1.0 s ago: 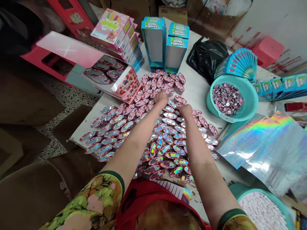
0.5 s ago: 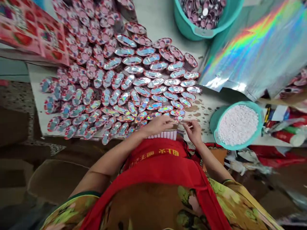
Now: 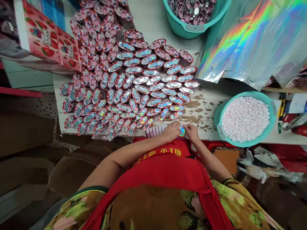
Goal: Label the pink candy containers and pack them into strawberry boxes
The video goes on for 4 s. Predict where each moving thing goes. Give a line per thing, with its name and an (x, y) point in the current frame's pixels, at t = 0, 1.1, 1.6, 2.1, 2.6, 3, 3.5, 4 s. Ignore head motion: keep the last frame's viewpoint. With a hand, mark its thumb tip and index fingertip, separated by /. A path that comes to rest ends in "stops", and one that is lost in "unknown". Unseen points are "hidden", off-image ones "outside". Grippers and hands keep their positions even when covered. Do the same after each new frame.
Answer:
holographic label strip: (182, 130) (152, 83) (141, 40) stops
holographic label strip: hidden hidden hidden hidden (180, 131) (183, 132) (182, 121) (160, 91)
left hand: (178, 131)/(179, 132) (146, 82)/(145, 83) (130, 36)/(135, 40) (129, 38)/(129, 34) (179, 132)/(181, 131) (180, 132)/(182, 131) (182, 127)/(179, 125) (157, 87)/(153, 89)
right hand: (183, 124)/(184, 129) (155, 83)/(159, 88) (146, 40)/(149, 45) (151, 39)/(156, 30) (184, 127)/(184, 130) (184, 128)/(184, 131) (186, 122)/(185, 124) (163, 92)/(167, 97)

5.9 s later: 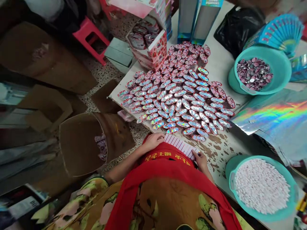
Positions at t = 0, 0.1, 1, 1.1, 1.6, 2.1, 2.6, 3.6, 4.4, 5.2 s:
holographic sticker sheet: (180, 145) (179, 145) (137, 163) (136, 159) (121, 159) (124, 159) (133, 168) (136, 167) (144, 165) (167, 149)
right hand: (193, 150)/(192, 153) (193, 150)/(193, 154) (147, 186)/(147, 183) (145, 183)/(150, 174) (134, 169)/(141, 167) (140, 157)/(148, 151) (142, 177)/(150, 165) (143, 173)/(150, 164) (152, 163)/(154, 162) (180, 149)/(180, 151)

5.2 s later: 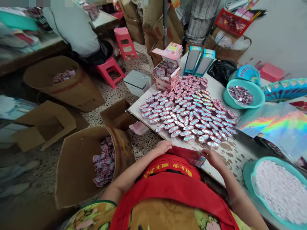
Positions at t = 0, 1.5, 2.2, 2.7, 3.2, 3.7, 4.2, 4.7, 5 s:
holographic sticker sheet: (187, 155) (213, 125) (217, 121) stops
pink strawberry box: (167, 72) (167, 72) (167, 72) (173, 78) (180, 85) (184, 108) (184, 106) (183, 107) (182, 109)
left hand: (171, 146)/(171, 148) (161, 127)/(163, 128) (158, 113)/(159, 111) unknown
right hand: (201, 153)/(200, 156) (223, 117)/(228, 115) (194, 107)/(197, 105) unknown

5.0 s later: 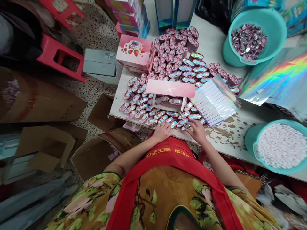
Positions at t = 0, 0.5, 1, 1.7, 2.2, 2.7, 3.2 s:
pink oval candy container: (182, 123) (182, 123) (183, 117) (174, 100) hidden hidden hidden
left hand: (170, 131)/(170, 125) (171, 134)/(172, 133) (167, 133)/(172, 127) (158, 107)/(167, 101) (155, 103)/(164, 97) (156, 105)/(164, 98) (170, 111)/(176, 104)
right hand: (186, 127)/(187, 122) (186, 131)/(186, 127) (181, 123)/(183, 115) (176, 108)/(174, 102) (177, 110)/(173, 103) (176, 110)/(173, 104) (177, 111)/(180, 99)

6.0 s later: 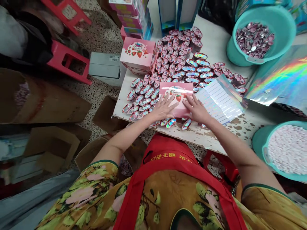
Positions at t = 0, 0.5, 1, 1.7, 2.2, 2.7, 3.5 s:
left hand: (173, 112)/(176, 101) (179, 109)/(184, 99) (177, 109)/(181, 100) (180, 108)/(181, 99) (158, 108)/(156, 107) stops
right hand: (184, 110)/(183, 100) (190, 111)/(193, 101) (185, 112)/(188, 102) stops

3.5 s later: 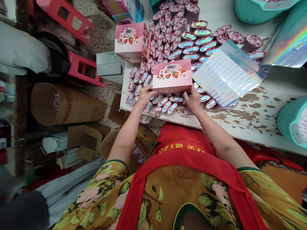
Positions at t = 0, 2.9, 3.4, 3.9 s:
pink strawberry box: (172, 77) (108, 50) stops
left hand: (157, 92)/(153, 92) (137, 153)/(132, 149) (145, 228)/outside outside

